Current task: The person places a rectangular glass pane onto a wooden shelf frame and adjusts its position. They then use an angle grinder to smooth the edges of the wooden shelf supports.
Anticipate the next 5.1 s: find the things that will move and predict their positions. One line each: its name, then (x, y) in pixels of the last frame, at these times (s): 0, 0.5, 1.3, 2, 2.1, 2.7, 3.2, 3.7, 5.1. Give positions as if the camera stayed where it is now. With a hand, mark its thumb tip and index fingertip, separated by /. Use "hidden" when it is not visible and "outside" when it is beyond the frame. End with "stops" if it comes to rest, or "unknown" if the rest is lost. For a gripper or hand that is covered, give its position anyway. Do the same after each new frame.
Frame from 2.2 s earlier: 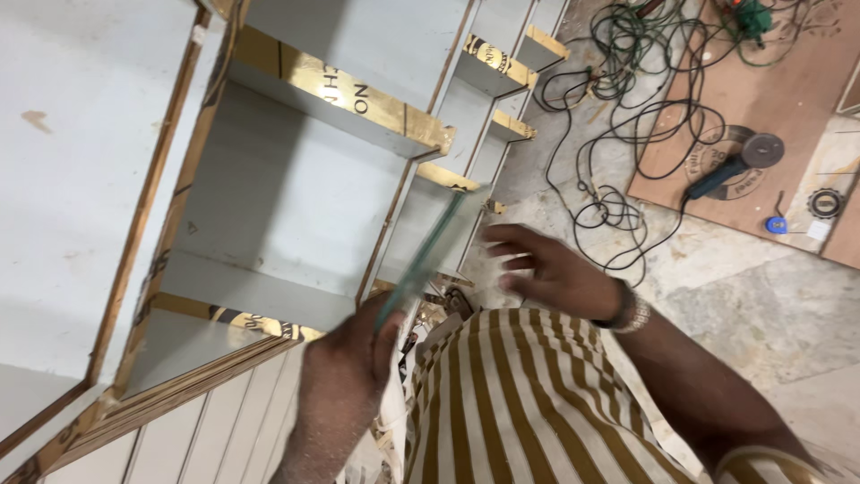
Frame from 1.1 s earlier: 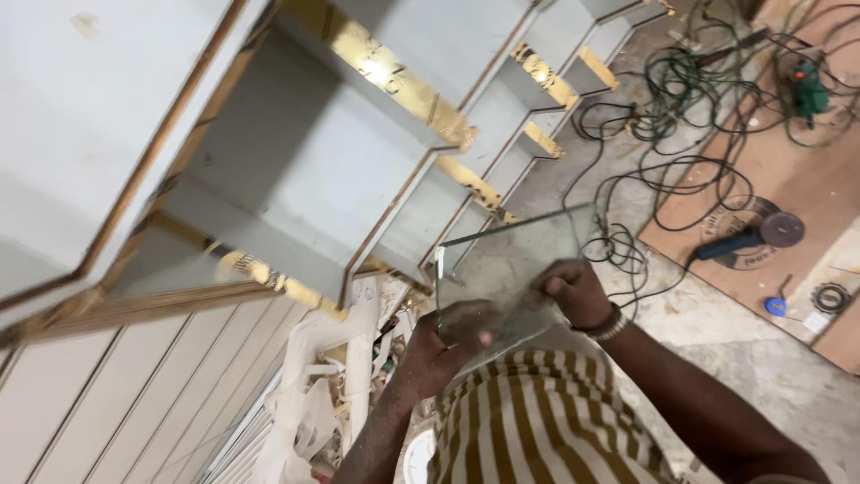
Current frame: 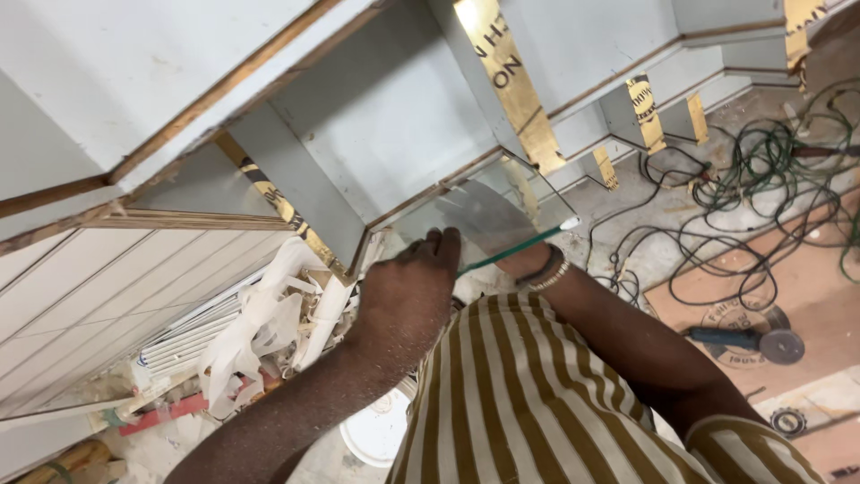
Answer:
rectangular clear glass pane: (470, 226) (479, 229) (469, 203) (470, 179) (473, 179) (480, 176) (471, 175) (469, 176) (423, 226)
left hand: (436, 267)/(445, 237) (463, 260)/(466, 242) (467, 219)/(468, 197) (458, 193)/(458, 191) (459, 193)/(460, 189) (472, 190)/(463, 189) (455, 195)/(458, 193) (457, 192)/(458, 193) (421, 242)/(393, 230)
right hand: (458, 230)/(444, 196) (537, 253)/(512, 191) (478, 230)/(495, 169) (504, 191)/(493, 156) (518, 187)/(489, 154) (489, 192)/(492, 163) (540, 254)/(537, 285) (567, 147)/(550, 190) (688, 317)/(680, 353)

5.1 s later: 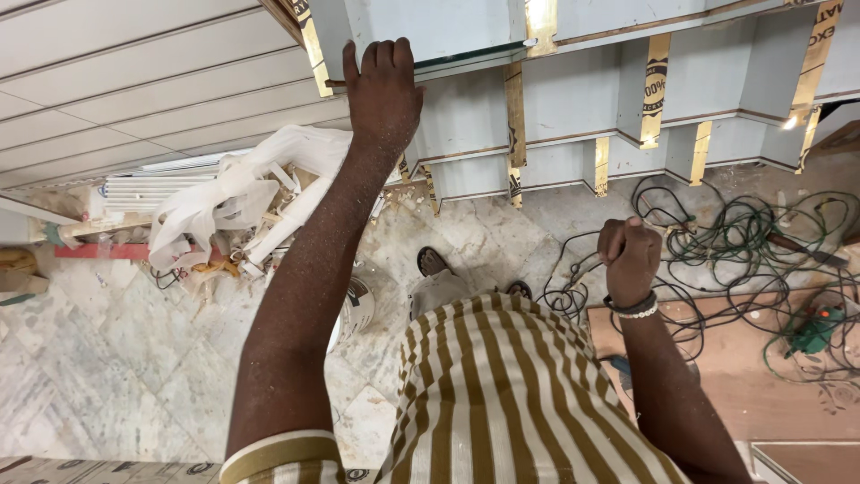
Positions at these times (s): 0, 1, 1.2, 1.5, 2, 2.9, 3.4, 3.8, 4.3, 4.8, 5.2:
rectangular clear glass pane: (427, 65) (503, 32) (509, 30) (578, 60) (604, 151) (501, 35) (547, 32) (535, 56) (537, 56) (472, 83) (479, 217)
left hand: (419, 88)/(399, 50) (469, 51)/(466, 48) (476, 42)/(468, 44) (546, 65)/(544, 60) (602, 154)/(596, 151) (557, 57)/outside (536, 75)/(533, 69) (548, 88)/(543, 84) (563, 96)/(538, 92) (440, 98)/(441, 92) (474, 233)/(482, 219)
right hand: (636, 217)/(617, 257) (475, 204)/(474, 197) (544, 241)/(541, 237) (577, 257)/(572, 253) (638, 185)/(698, 149) (542, 56)/outside outside outside/(575, 28) (548, 57)/(565, 39) (493, 95)/(492, 87) (503, 217)/(493, 196)

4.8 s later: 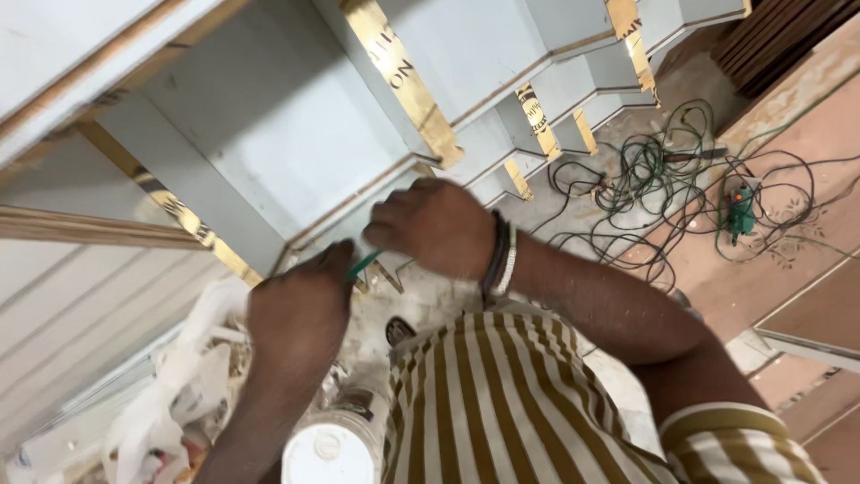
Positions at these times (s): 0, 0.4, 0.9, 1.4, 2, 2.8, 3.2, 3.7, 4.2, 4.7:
rectangular clear glass pane: (370, 242) (431, 345) (460, 323) (454, 287) (492, 226) (480, 202) (478, 195) (473, 195) (478, 195) (473, 200)
left hand: (344, 272)/(343, 262) (432, 353)/(434, 335) (439, 355)/(444, 335) (433, 317)/(433, 292) (489, 263)/(484, 235) (479, 233)/(468, 213) (477, 226)/(463, 210) (475, 224)/(462, 206) (476, 222)/(470, 203) (480, 250)/(478, 221)
right hand: (396, 245)/(391, 238) (456, 350)/(438, 330) (508, 313)/(487, 269) (510, 292)/(496, 235) (545, 234)/(512, 207) (526, 200)/(492, 188) (524, 195)/(492, 186) (527, 194)/(491, 186) (524, 195)/(487, 183) (515, 193)/(479, 190)

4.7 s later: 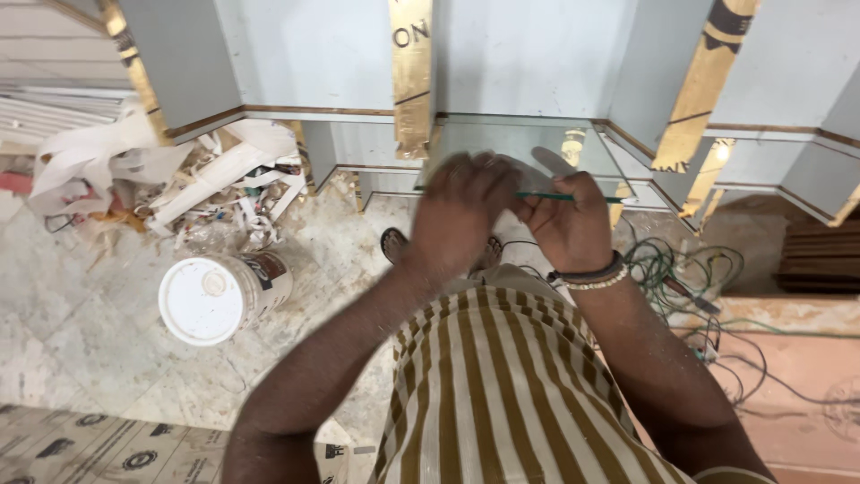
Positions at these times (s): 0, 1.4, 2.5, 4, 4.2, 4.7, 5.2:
rectangular clear glass pane: (521, 156) (511, 164) (520, 146) (539, 185) (536, 189) (548, 187) (545, 164)
left hand: (495, 206)/(514, 177) (535, 205)/(543, 178) (522, 184)/(519, 169) (496, 218)/(513, 195) (497, 219)/(511, 197) (505, 222)/(538, 211) (493, 194)/(521, 185)
right hand: (562, 177)/(530, 152) (588, 166)/(563, 147) (615, 155)/(585, 136) (651, 221)/(631, 234) (661, 222)/(640, 233) (665, 215)/(604, 218) (660, 188)/(632, 199)

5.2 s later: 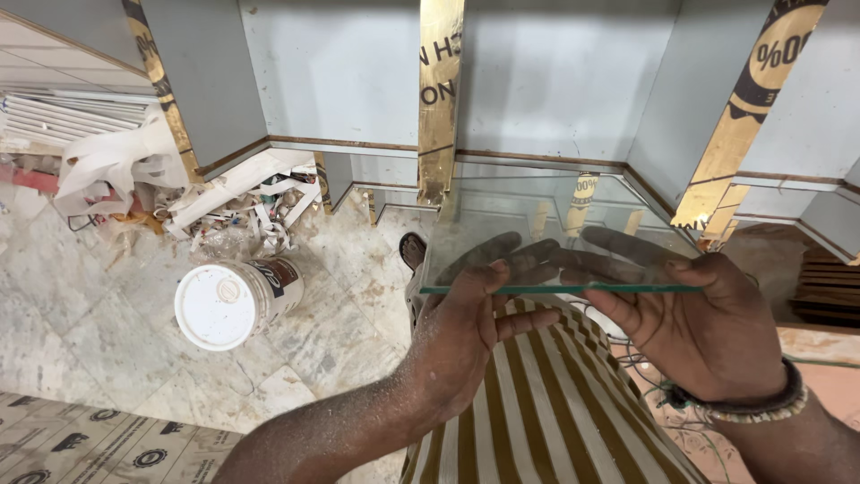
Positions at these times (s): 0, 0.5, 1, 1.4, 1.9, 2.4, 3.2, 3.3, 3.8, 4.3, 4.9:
rectangular clear glass pane: (554, 229) (545, 224) (555, 221) (601, 265) (593, 229) (608, 216) (615, 162) (613, 163) (572, 217) (578, 228) (570, 205)
left hand: (498, 265)/(529, 248) (489, 247)/(516, 235) (481, 291)/(520, 246) (493, 307)/(529, 282) (483, 279)/(469, 235) (470, 232)/(464, 213) (473, 176)/(458, 162) (472, 174)/(452, 158) (458, 219)/(459, 188) (524, 322)/(538, 278) (462, 238)/(470, 223)
right hand: (673, 259)/(643, 268) (649, 253)/(602, 237) (681, 327)/(635, 276) (679, 265)/(708, 188) (635, 283)/(624, 266) (664, 211)/(701, 196) (639, 183)/(664, 182) (638, 186)/(659, 181) (607, 219)/(601, 211) (616, 246)/(608, 223) (585, 224)/(588, 205)

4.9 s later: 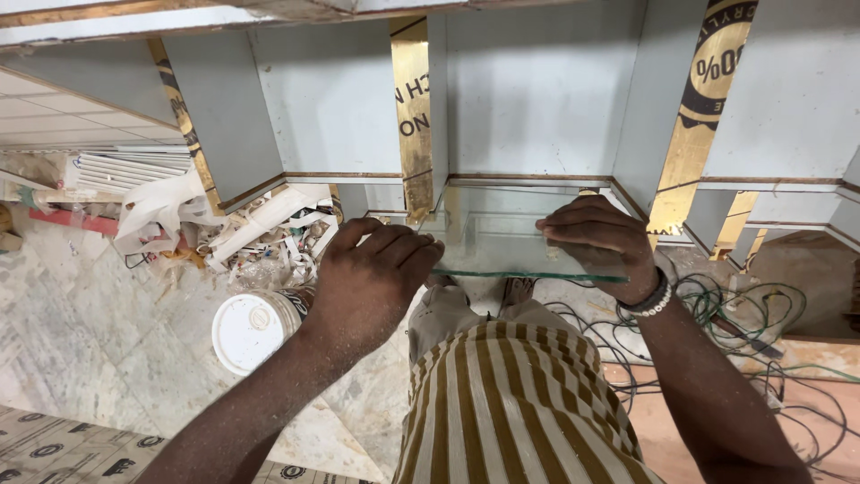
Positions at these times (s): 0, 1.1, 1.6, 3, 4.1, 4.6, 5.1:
rectangular clear glass pane: (527, 231) (526, 217) (526, 209) (533, 238) (539, 273) (527, 249) (523, 231)
left hand: (426, 267)/(433, 252) (431, 236)/(436, 226) (438, 233)/(439, 223) (459, 256)/(414, 197) (456, 259)/(410, 209) (444, 244)/(401, 211) (456, 250)/(405, 207)
right hand: (549, 247)/(547, 230) (559, 219)/(574, 213) (553, 210)/(574, 205) (585, 248)/(576, 239) (588, 286)/(589, 275) (590, 267)/(575, 254) (586, 244)/(569, 235)

